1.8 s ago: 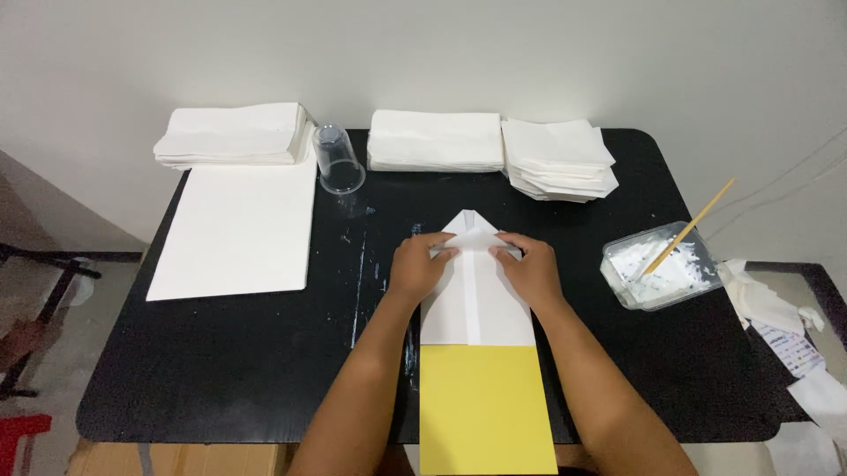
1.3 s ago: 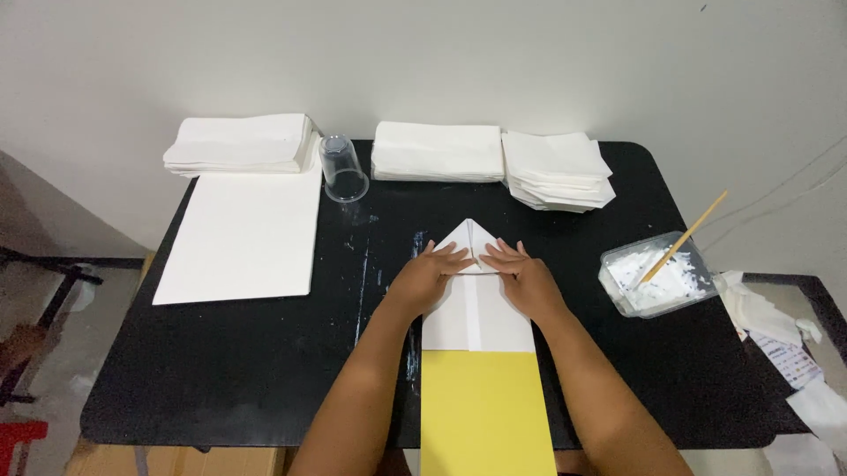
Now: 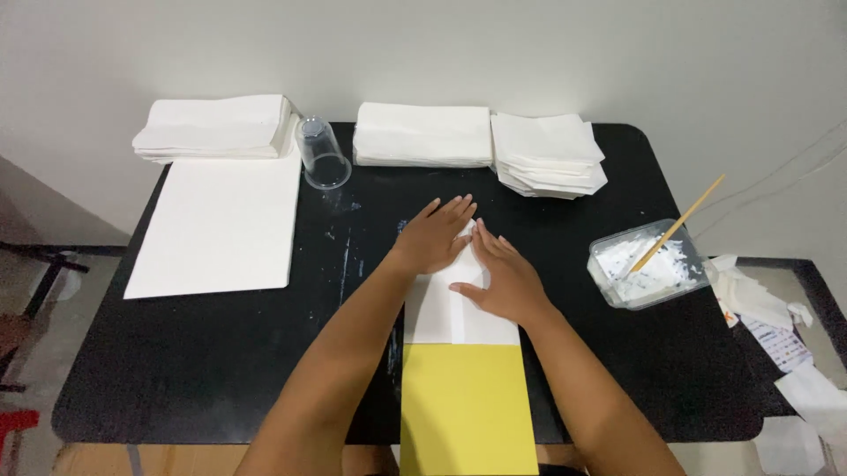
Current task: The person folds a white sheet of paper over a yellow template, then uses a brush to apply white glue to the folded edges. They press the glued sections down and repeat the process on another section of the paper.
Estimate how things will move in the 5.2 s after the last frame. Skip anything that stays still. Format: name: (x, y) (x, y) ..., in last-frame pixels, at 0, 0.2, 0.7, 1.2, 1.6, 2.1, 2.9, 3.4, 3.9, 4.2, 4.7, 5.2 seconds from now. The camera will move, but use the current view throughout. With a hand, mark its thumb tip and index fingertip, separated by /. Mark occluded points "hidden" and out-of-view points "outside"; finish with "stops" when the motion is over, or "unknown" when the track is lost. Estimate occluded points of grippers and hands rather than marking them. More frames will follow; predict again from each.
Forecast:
white paper folded around yellow template: (461, 319) (462, 318) (463, 318) (463, 316) (460, 315) (461, 316) (461, 316) (462, 314) (457, 316) (455, 318) (469, 328) (477, 330)
left hand: (471, 236)/(474, 208) (475, 245)/(476, 215) (474, 325)/(480, 285) (470, 272)/(479, 239) (448, 290)/(452, 268) (440, 274)/(438, 267) (449, 263)/(453, 255) (446, 257)/(449, 254) (451, 250)/(440, 228) (444, 254)/(417, 204) (463, 229)/(453, 219) (476, 227)/(473, 220)
right hand: (452, 284)/(474, 231) (451, 284)/(476, 230) (476, 260)/(474, 229) (481, 251)/(474, 231) (490, 270)/(473, 233) (482, 282)/(468, 254) (464, 254)/(459, 250) (462, 242)/(459, 240) (468, 251)/(491, 225) (460, 251)/(478, 221) (460, 255)/(470, 209) (469, 258)/(476, 210)

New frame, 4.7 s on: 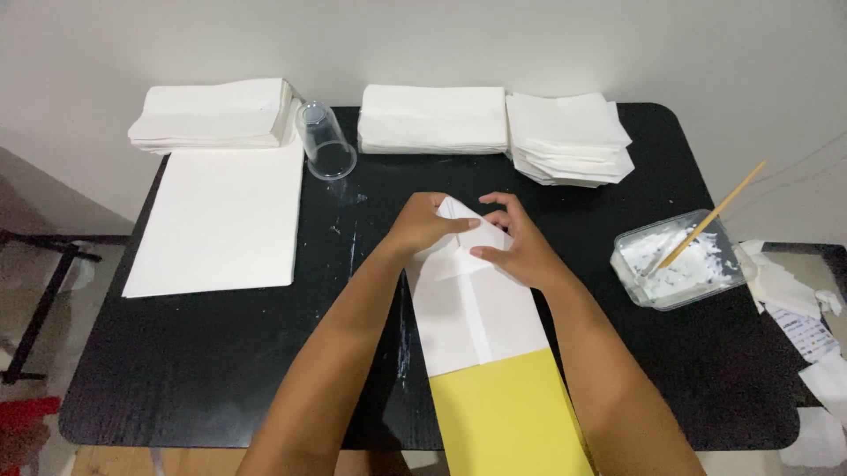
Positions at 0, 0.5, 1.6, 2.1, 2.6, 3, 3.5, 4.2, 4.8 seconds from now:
left hand: (475, 225)/(464, 213) (489, 223)/(486, 215) (455, 233)/(462, 221) (452, 235)/(459, 214) (449, 246)/(467, 243) (468, 286)/(461, 254) (461, 261)/(459, 256) (453, 244)/(459, 244) (477, 281)/(463, 252)
right hand: (472, 253)/(483, 202) (482, 256)/(489, 204) (483, 258)/(483, 203) (484, 232)/(476, 213) (487, 244)/(475, 245) (480, 265)/(474, 247) (472, 247)/(470, 236) (474, 241)/(471, 226) (702, 345)/(697, 330)

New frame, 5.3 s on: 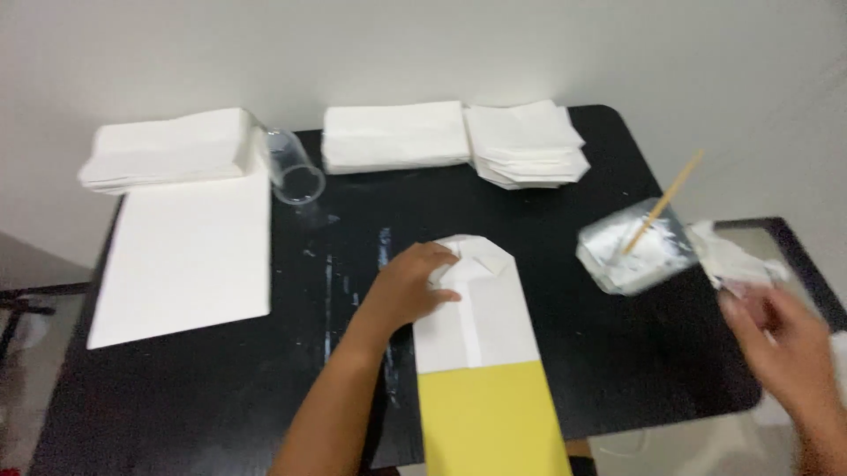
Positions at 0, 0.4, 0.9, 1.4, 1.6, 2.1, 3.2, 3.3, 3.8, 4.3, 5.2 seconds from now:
wooden glue brush: (662, 204) (663, 206) (746, 196) (766, 226) (754, 223) (631, 200) (519, 217) (532, 220) (567, 223) (577, 227) (556, 218)
left hand: (456, 301)/(457, 259) (461, 297)/(466, 260) (461, 298)/(465, 264) (452, 297)/(459, 285) (447, 293)/(453, 285) (437, 291)/(441, 284) (430, 296)/(436, 273) stops
right hand: (731, 310)/(752, 325) (657, 191)/(666, 209) (724, 201)/(729, 204) (740, 223)/(748, 227) (740, 222)/(750, 228) (612, 201)/(618, 204) (508, 224)/(514, 220) (518, 225)/(523, 221) (550, 228)/(551, 227) (563, 228)/(564, 230) (544, 220)/(550, 220)

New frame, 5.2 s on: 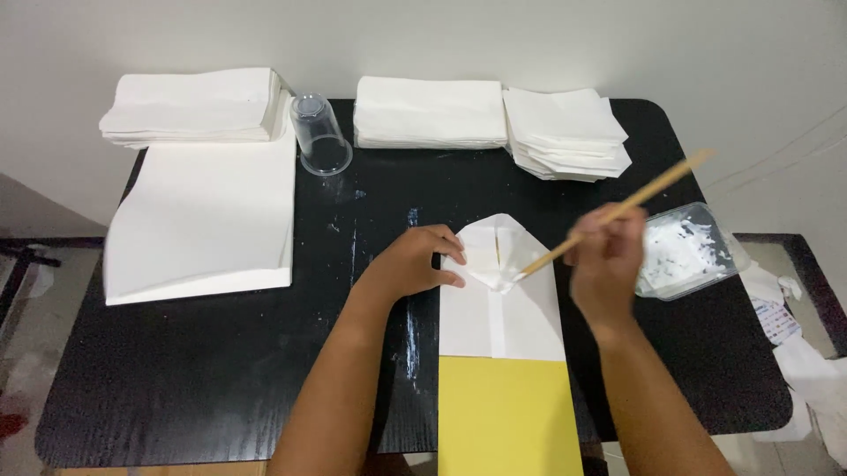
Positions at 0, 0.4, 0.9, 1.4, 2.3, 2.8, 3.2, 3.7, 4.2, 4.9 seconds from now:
wooden glue brush: (613, 214) (641, 217) (641, 212) (647, 214) (626, 215) (705, 220) (786, 203) (729, 186) stops
left hand: (463, 285)/(467, 261) (494, 307)/(502, 273) (490, 306)/(496, 277) (490, 307)/(496, 277) (489, 307)/(495, 276) (490, 308)/(498, 277) (484, 289)/(493, 271) (481, 271)/(482, 256) (483, 265)/(489, 247) (485, 268)/(494, 254)
right hand: (593, 216)/(598, 216) (637, 209)/(639, 212) (628, 206)/(630, 206) (639, 206)/(641, 208) (616, 211)/(617, 216) (702, 210)/(709, 214) (776, 194)/(801, 201) (718, 187)/(766, 180) (520, 275)/(524, 230) (519, 271)/(515, 268)

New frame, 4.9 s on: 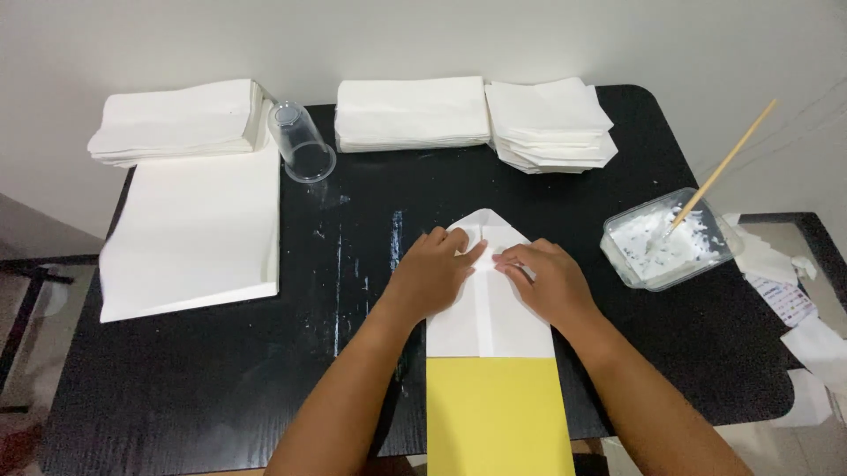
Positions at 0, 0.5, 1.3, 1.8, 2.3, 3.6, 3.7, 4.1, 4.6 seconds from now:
wooden glue brush: (713, 177) (713, 177) (713, 177) (713, 177) (713, 177) (825, 149) (812, 162) (824, 204) (729, 153)
left hand: (469, 267)/(479, 252) (487, 289)/(482, 252) (473, 269)/(456, 263) (473, 277)/(469, 264) (470, 273)/(460, 251) (459, 262)/(473, 259) (461, 263)/(473, 258) (467, 263)/(469, 257) (479, 275)/(481, 239)
right hand: (504, 268)/(500, 265) (509, 272)/(505, 266) (508, 269)/(505, 261) (508, 267)/(507, 255) (508, 265)/(507, 255) (781, 166)/(790, 166) (767, 180)/(780, 180) (785, 208)/(794, 209) (748, 138)/(750, 144)

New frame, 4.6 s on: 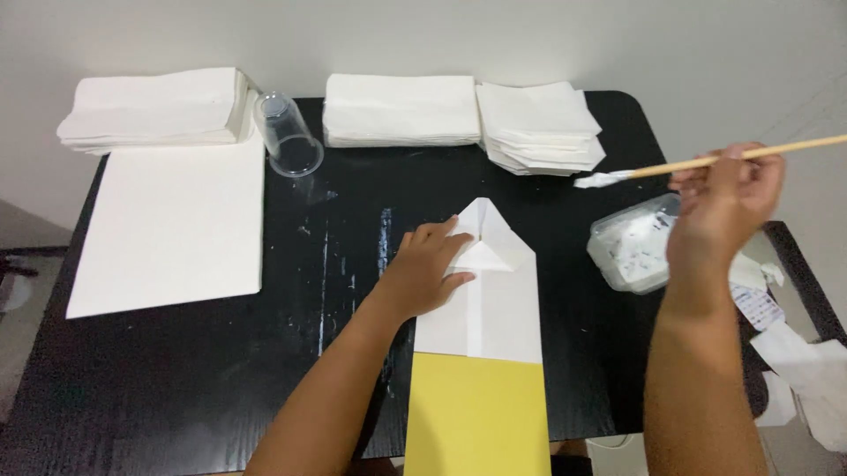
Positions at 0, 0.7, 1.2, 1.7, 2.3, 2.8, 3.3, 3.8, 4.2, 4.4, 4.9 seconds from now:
wooden glue brush: (715, 160) (578, 188) (581, 190) (573, 194) (617, 182) (609, 179) (622, 186) (616, 194) (621, 195) (625, 194) (632, 192)
left hand: (469, 274)/(471, 239) (459, 268)/(465, 244) (458, 267)/(464, 246) (459, 264)/(463, 246) (460, 258)/(462, 248) (455, 255)/(470, 239) (447, 261)/(479, 248) stops
right hand: (733, 146)/(735, 152) (539, 195)/(541, 190) (539, 196)/(540, 191) (535, 198)/(536, 193) (579, 182)/(584, 179) (575, 179)/(580, 177) (579, 183)/(586, 179) (568, 192)/(575, 183) (572, 192)/(581, 187) (577, 193)/(586, 191) (581, 195)/(590, 190)

